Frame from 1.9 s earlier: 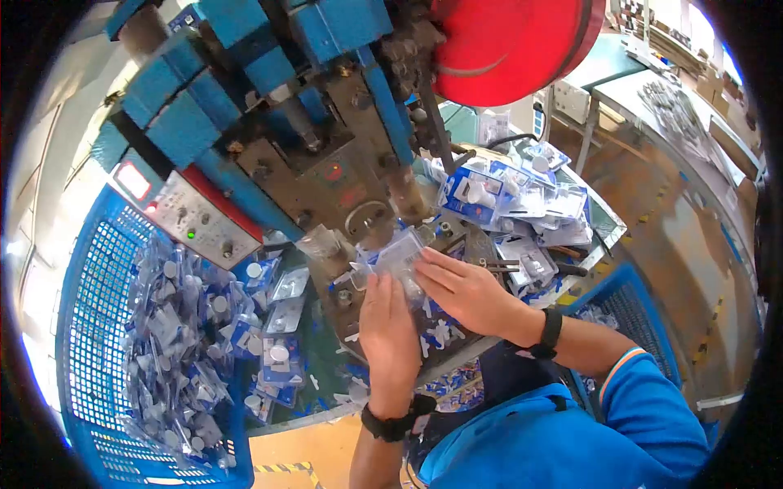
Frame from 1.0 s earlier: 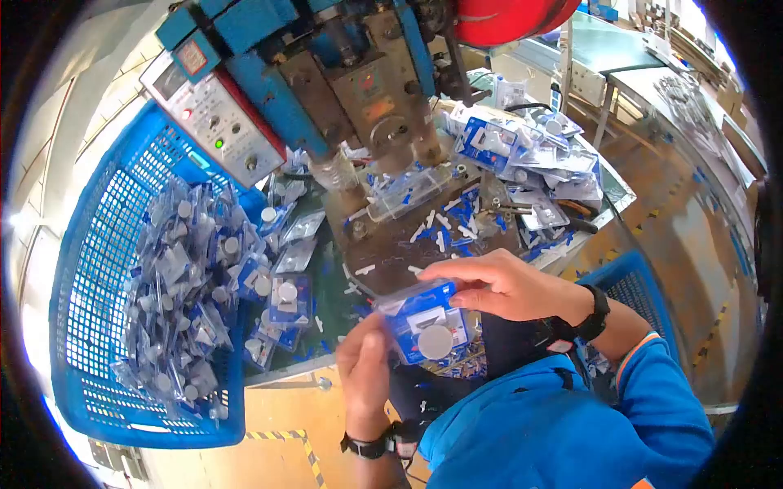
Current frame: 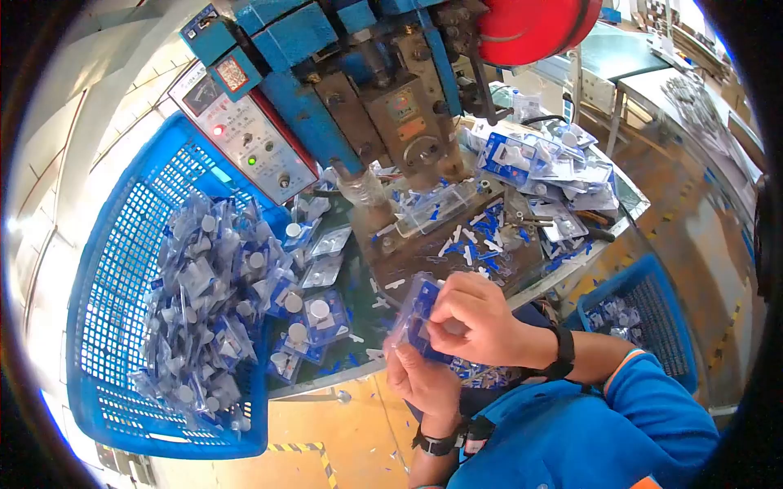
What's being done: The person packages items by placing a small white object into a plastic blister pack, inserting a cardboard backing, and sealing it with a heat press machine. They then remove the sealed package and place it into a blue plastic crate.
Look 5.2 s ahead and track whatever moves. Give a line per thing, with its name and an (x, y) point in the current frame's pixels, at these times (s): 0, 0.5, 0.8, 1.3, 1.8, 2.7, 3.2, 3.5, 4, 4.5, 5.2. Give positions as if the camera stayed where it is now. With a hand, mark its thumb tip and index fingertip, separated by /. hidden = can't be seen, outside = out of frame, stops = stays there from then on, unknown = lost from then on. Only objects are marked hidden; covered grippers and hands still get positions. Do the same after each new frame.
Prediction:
blue-carded blister pack: (422, 320) (413, 323) (435, 332) (444, 341) (442, 343) (546, 312) hidden hidden hidden hidden hidden
blue-carded blister pack: (325, 315) (325, 315) (325, 315) (325, 315) (325, 315) (325, 315) (325, 315) (326, 309) (326, 311) (345, 323) (455, 206)
left hand: (394, 346)/(418, 325) (384, 343)/(393, 320) (398, 344)/(411, 323) (407, 344)/(414, 328) (411, 335)/(418, 329) (427, 333)/(440, 337) (349, 320)/(297, 298) (348, 328)/(303, 308) (329, 324)/(297, 309) (333, 342)/(323, 333) (447, 268)/(443, 247)
right hand: (431, 322)/(445, 319) (438, 344)/(435, 319) (444, 320)/(427, 307) (447, 324)/(438, 315) (458, 327)/(449, 317) (566, 339)/(554, 299) (591, 309)/(583, 279) (550, 335)/(531, 312) (496, 281)/(474, 248) (497, 330)/(485, 307) (482, 241)/(468, 225)

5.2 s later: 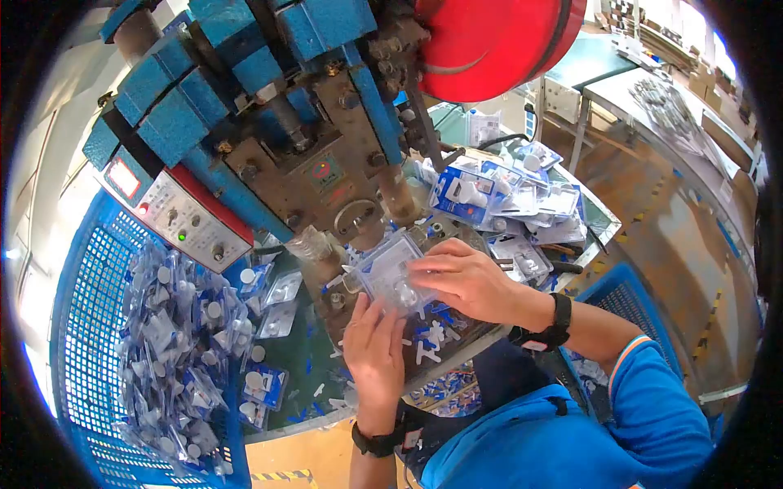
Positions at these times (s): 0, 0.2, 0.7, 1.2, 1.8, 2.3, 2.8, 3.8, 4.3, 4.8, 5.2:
blue-carded blister pack: (395, 275) (397, 275) (390, 269) (387, 269) (389, 267) (389, 268) (385, 260) (392, 367) (390, 393) (599, 329) hidden
left hand: (398, 326)/(391, 307) (405, 324)/(399, 307) (397, 318)/(395, 304) (397, 318)/(390, 300) (397, 320)/(395, 306) (398, 320)/(394, 307) (393, 317)/(390, 303) (381, 372)/(368, 347) (379, 395)/(372, 366) (316, 413)/(289, 404) (289, 397)/(264, 385)
right hand: (432, 298)/(417, 283) (440, 298)/(420, 282) (433, 294)/(421, 279) (432, 297)/(420, 279) (432, 297)/(421, 280) (431, 297)/(421, 281) (434, 288)/(416, 273) (435, 375)/(420, 343) (428, 363)/(411, 331) (616, 319)/(606, 285) (513, 370)/(498, 344)

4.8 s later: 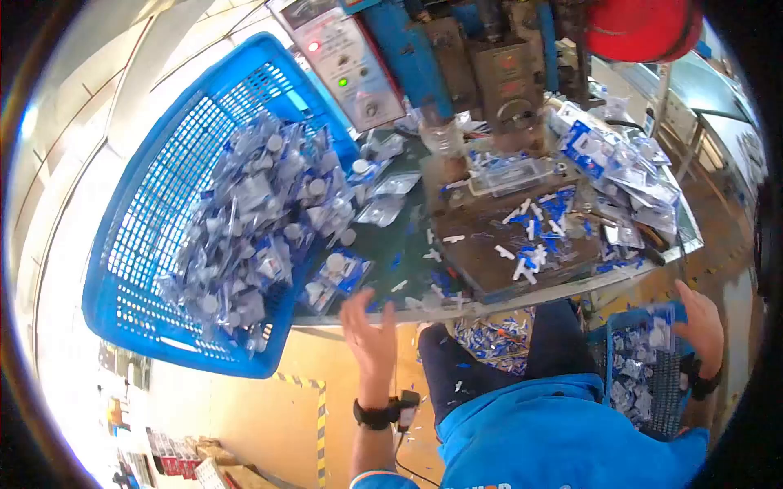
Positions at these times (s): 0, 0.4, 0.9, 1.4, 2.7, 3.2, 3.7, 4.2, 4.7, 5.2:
blue-carded blister pack: (344, 269) (346, 270) (533, 257) (527, 191) (520, 182) (520, 182) (519, 171) (520, 180) (515, 223) (491, 264)
left hand: (389, 306)/(368, 287) (361, 290)/(340, 270) (497, 230)/(498, 227) (514, 244)/(516, 214) (513, 231)/(512, 207) (513, 230)/(513, 207) (509, 226)/(513, 206) (508, 222)/(510, 194) (494, 272)/(506, 241) (471, 307)/(485, 282)
right hand: (677, 325)/(679, 288) (598, 312)/(594, 281) (576, 289)/(562, 270) (562, 230)/(555, 215) (549, 214)/(547, 202) (551, 216)/(548, 203) (557, 209)/(549, 196) (548, 222)/(541, 209) (546, 271)/(542, 259) (527, 313)/(520, 306)

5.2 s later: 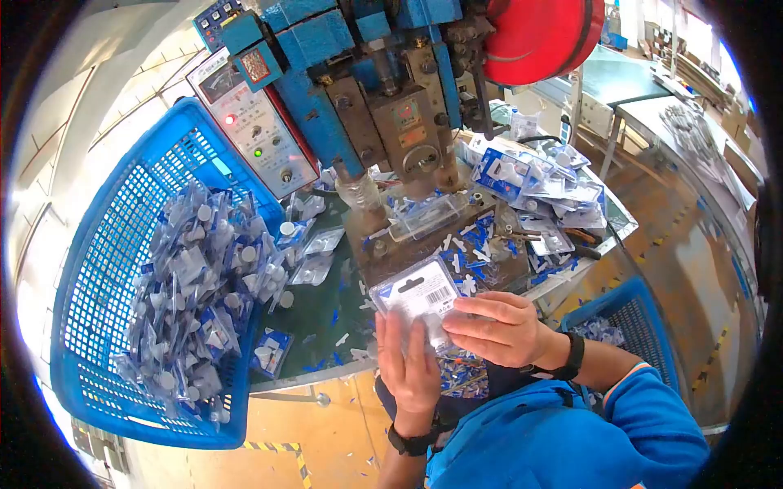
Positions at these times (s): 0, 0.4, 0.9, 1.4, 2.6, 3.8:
blue-carded blister pack: (420, 303) (426, 311) (540, 199) (526, 164) (549, 126) hidden
blue-carded blister pack: (270, 352) (270, 352) (270, 352) (270, 349) (270, 349) (381, 299)
left hand: (412, 346)/(418, 321) (421, 350)/(423, 329) (390, 346)/(379, 326) (284, 364)/(258, 350) (266, 357)/(259, 351) (388, 312)/(380, 289)
right hand: (465, 340)/(456, 336) (471, 351)/(460, 344) (573, 227)/(572, 218) (550, 183)/(547, 176) (570, 137)/(570, 130) (513, 278)/(507, 262)

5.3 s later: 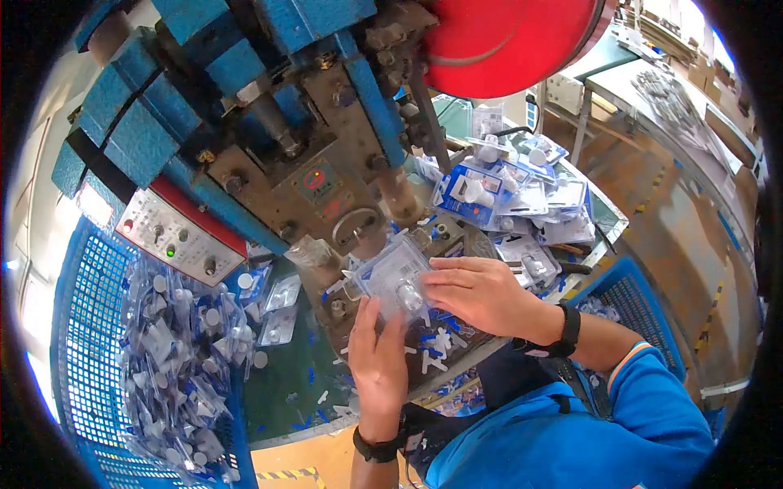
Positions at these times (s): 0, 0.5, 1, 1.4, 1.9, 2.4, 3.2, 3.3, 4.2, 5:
blue-carded blister pack: (398, 280) (392, 280) (393, 282) (393, 281) (393, 281) (392, 281) (390, 273) (394, 280) (453, 371) hidden
blue-carded blister pack: (278, 326) (278, 326) (278, 326) (278, 326) (278, 326) (278, 326) (278, 326) (278, 326) (278, 326) (274, 347)
left hand: (395, 330)/(395, 311) (395, 330)/(394, 311) (397, 330)/(394, 311) (397, 331)/(395, 312) (398, 330)/(394, 313) (398, 331)/(396, 314) (401, 318)/(393, 294) (402, 329)/(396, 302) (451, 405)/(465, 396) (268, 379)/(268, 379)
right hand: (443, 304)/(431, 295) (437, 303)/(429, 291) (436, 304)/(430, 292) (437, 305)/(430, 292) (436, 304)/(430, 290) (442, 305)/(432, 295) (439, 310)/(428, 297) (447, 326)/(435, 313) (499, 370)/(490, 339) (572, 368)/(562, 353)

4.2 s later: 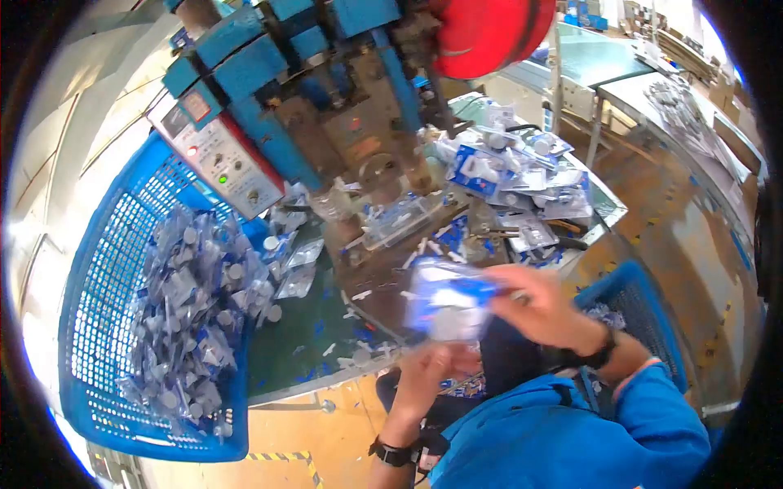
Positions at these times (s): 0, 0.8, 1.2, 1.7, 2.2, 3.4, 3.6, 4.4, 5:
blue-carded blister pack: (295, 282) (292, 290) (390, 267) (409, 240) (412, 232) (407, 229) (407, 229) (402, 219) (403, 218)
left hand: (448, 349)/(463, 347) (281, 319)/(281, 320) (370, 304)/(371, 296) (431, 285)/(435, 266) (411, 279)/(406, 263) (408, 276)/(405, 259) (409, 276)/(406, 259) (408, 272)/(407, 256) (409, 268)/(402, 238)
right hand: (492, 304)/(484, 272) (562, 313)/(551, 297) (485, 316)/(472, 298) (458, 289)/(439, 259) (459, 256)/(447, 242) (449, 253)/(441, 242) (448, 254)/(442, 242) (447, 250)/(440, 241) (444, 250)/(434, 239)

